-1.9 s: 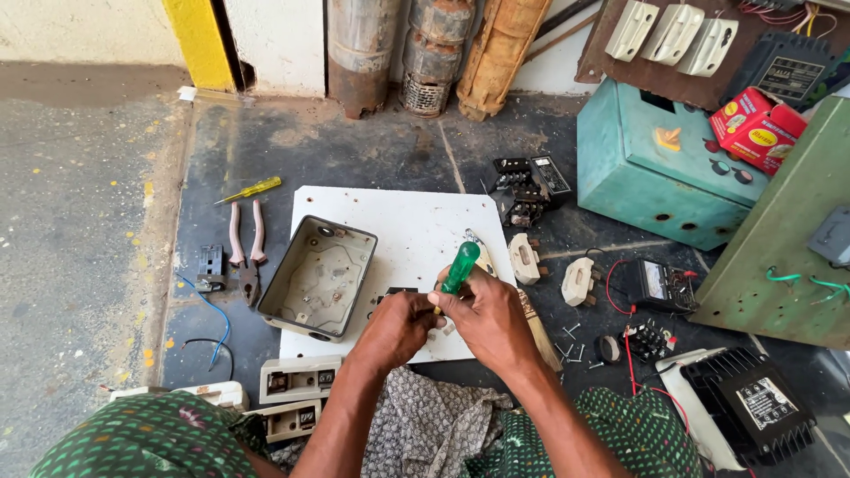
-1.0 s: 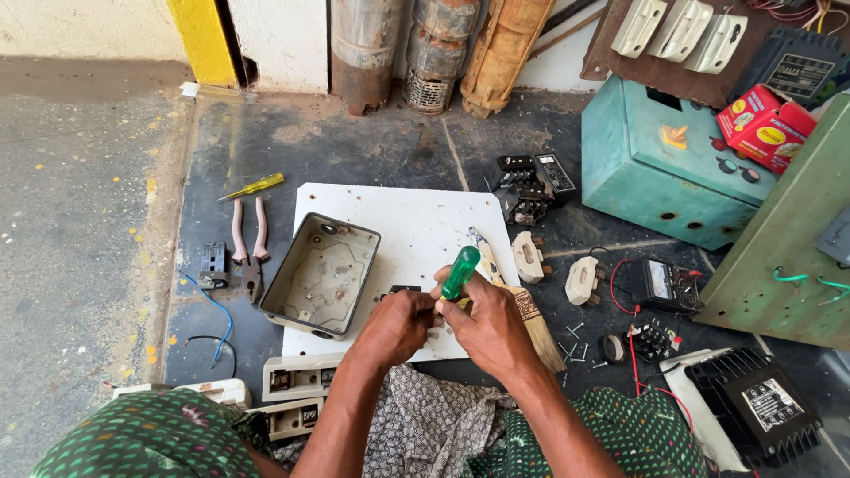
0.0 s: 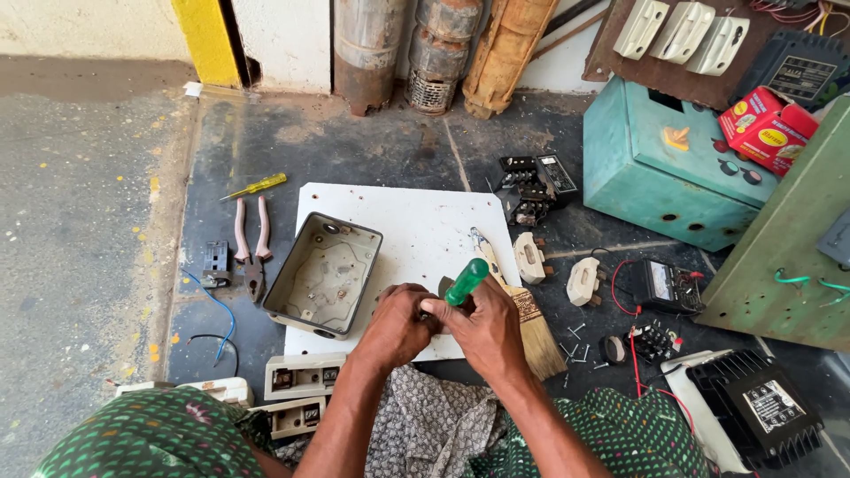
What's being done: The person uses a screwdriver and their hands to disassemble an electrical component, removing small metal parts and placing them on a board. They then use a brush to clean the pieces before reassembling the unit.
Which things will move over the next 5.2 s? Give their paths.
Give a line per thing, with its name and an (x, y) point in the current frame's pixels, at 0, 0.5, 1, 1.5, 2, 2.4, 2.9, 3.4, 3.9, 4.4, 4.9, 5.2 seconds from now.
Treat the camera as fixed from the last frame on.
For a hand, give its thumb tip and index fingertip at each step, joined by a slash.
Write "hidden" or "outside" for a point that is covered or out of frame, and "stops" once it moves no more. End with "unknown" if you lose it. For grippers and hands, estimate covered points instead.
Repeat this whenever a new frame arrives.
green-handled screwdriver: (460, 289) (449, 289) (453, 287) (447, 285) (451, 284) (449, 288) (446, 284) (486, 271) (450, 277) stops
left hand: (434, 321)/(438, 315) (430, 321)/(437, 321) (429, 320)/(436, 315) (432, 320)/(436, 321) (433, 318)/(437, 318) (425, 319)/(434, 318) (426, 315)/(434, 320) (416, 338)/(375, 282) (433, 337)/(379, 291) (396, 349)/(392, 286) (438, 350)/(390, 289) (395, 331)/(390, 279)
right hand: (428, 307)/(452, 303) (429, 306)/(435, 299) (424, 307)/(446, 303) (428, 307)/(435, 298) (426, 305)/(451, 307) (424, 308)/(449, 307) (424, 306)/(440, 309) (473, 287)/(486, 290) (456, 297)/(468, 299) (472, 311)/(466, 306) (455, 326)/(454, 309) (460, 313)/(458, 304)

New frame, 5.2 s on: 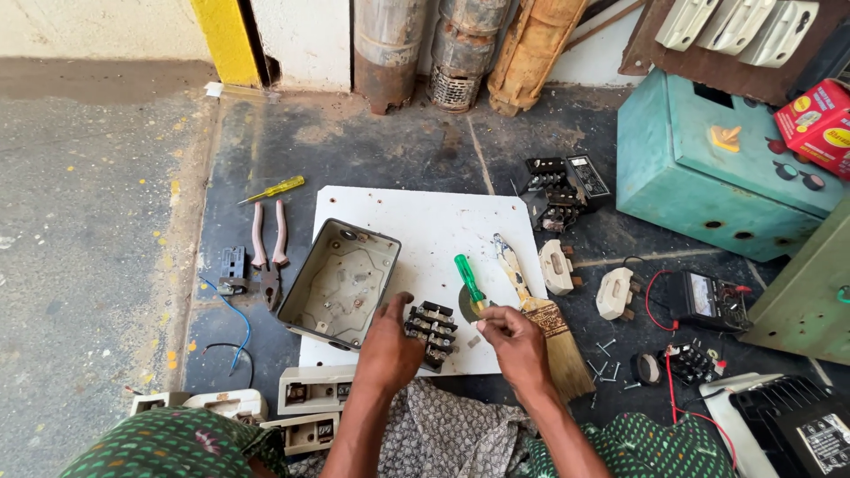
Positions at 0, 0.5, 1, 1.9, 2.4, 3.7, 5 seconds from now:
left hand: (411, 346)/(407, 290) (406, 348)/(424, 319) (409, 346)/(428, 319) (408, 356)/(427, 316) (404, 346)/(419, 308) (382, 294)/(407, 315) (407, 291)/(423, 339)
right hand: (480, 326)/(479, 317) (458, 332)/(456, 325) (447, 329)/(445, 326) (444, 328)/(444, 333) (450, 337)/(443, 327) (473, 349)/(478, 350) (443, 346)/(444, 339)

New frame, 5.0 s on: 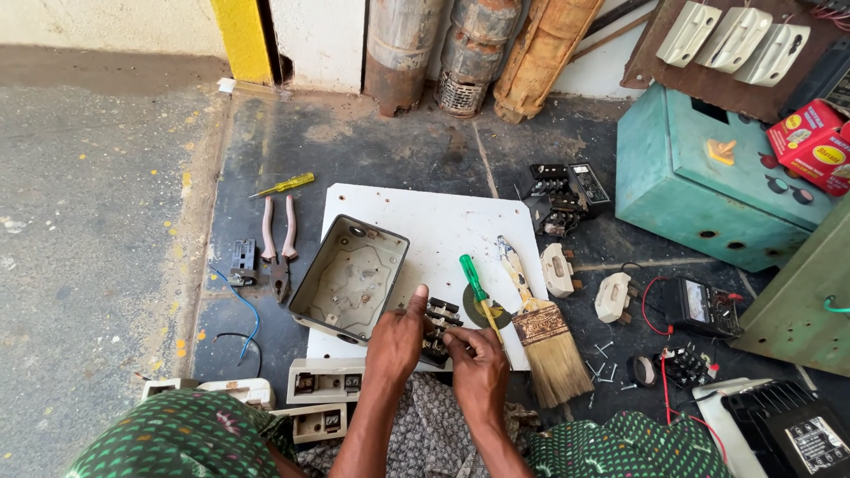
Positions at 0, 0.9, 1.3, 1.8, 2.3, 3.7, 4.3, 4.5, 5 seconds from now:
black contactor block with metal terminals: (437, 331) (439, 332) (441, 331) (441, 334) (436, 326) (408, 293) (432, 308) (442, 315) (445, 314)
left hand: (418, 285)/(429, 334) (434, 290)/(430, 327) (437, 291)/(425, 337) (435, 288)/(419, 314) (431, 374)/(442, 290) (416, 330)/(381, 257) (431, 341)/(421, 270) (426, 349)/(439, 279) (451, 352)/(440, 275)
right hand: (449, 341)/(449, 335) (443, 334)/(445, 341) (458, 349)/(450, 334) (463, 346)/(455, 324) (506, 340)/(498, 329) (427, 316)/(429, 307) (465, 304)/(464, 298) (492, 318)/(491, 309) (478, 319)/(478, 306)

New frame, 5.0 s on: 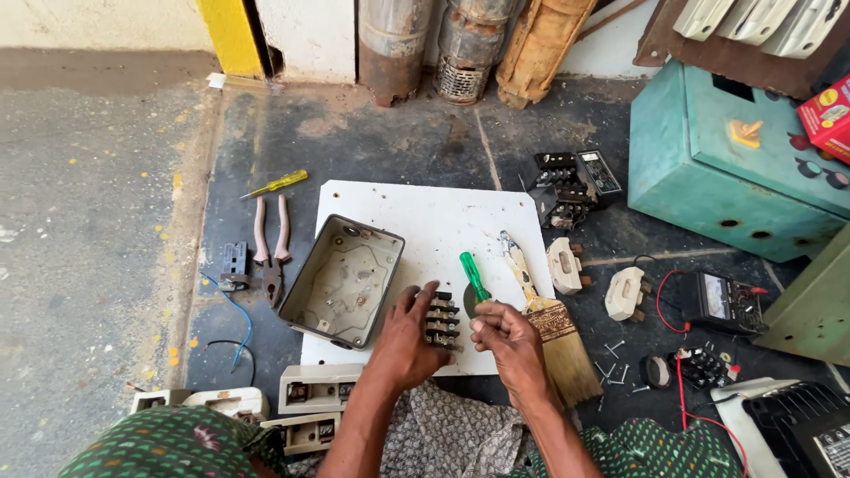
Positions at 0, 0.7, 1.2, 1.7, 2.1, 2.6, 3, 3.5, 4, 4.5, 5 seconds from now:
left hand: (444, 362)/(432, 280) (416, 362)/(424, 321) (420, 361)/(428, 322) (419, 366)/(429, 324) (421, 369)/(431, 322) (425, 358)/(426, 323) (439, 336)/(426, 318) (439, 338)/(424, 320) (441, 343)/(430, 327) (441, 345)/(426, 322) (383, 304)/(394, 290)
right hand: (475, 325)/(474, 311) (450, 325)/(449, 315) (443, 330)/(444, 326) (438, 332)/(445, 328) (446, 334)/(452, 331) (441, 331)/(445, 323) (443, 337)/(447, 321) (444, 338)/(446, 323) (443, 338)/(447, 323) (447, 343)/(447, 325) (459, 323)/(455, 311)

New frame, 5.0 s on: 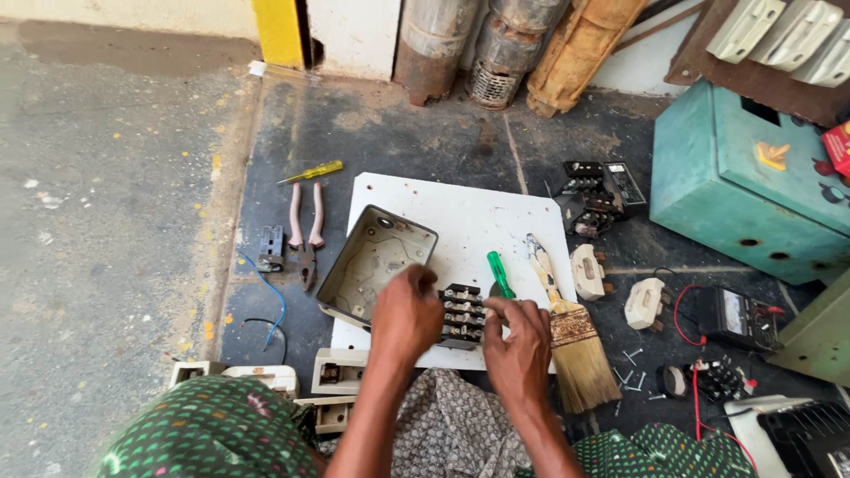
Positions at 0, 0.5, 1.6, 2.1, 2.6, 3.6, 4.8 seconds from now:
left hand: (425, 293)/(433, 281) (326, 227)/(343, 223) (435, 275)/(438, 281) (468, 291)/(475, 299) (453, 311)/(462, 306) (452, 315)/(462, 304) (298, 235)/(313, 230)
right hand: (492, 317)/(489, 305) (403, 276)/(404, 272) (449, 282)/(447, 283) (484, 303)/(481, 301) (479, 311)/(480, 302) (478, 315)/(479, 301) (426, 264)/(424, 259)

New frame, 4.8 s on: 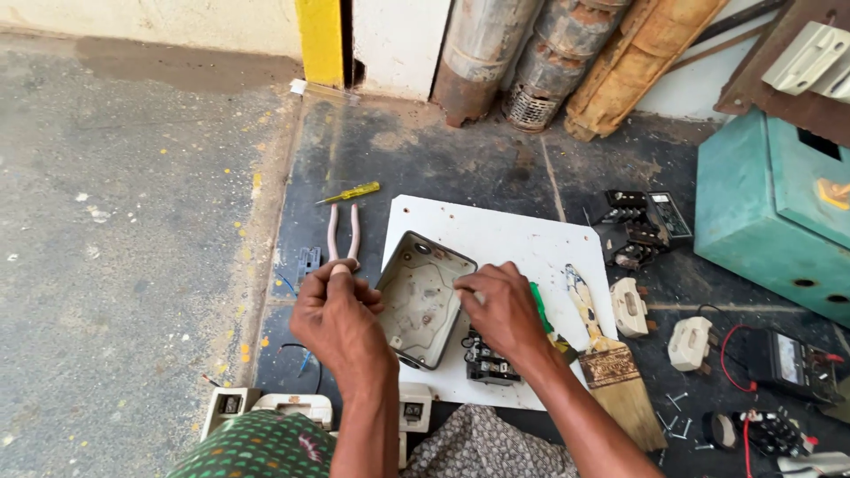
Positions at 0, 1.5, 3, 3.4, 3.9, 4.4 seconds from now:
left hand: (341, 269)/(356, 264) (472, 308)/(485, 309) (487, 345)/(493, 316) (488, 353)/(499, 326) (481, 353)/(501, 325) (470, 352)/(500, 325)
right hand: (463, 295)/(460, 289) (487, 313)/(484, 309) (514, 333)/(516, 333) (511, 332)/(513, 331) stops

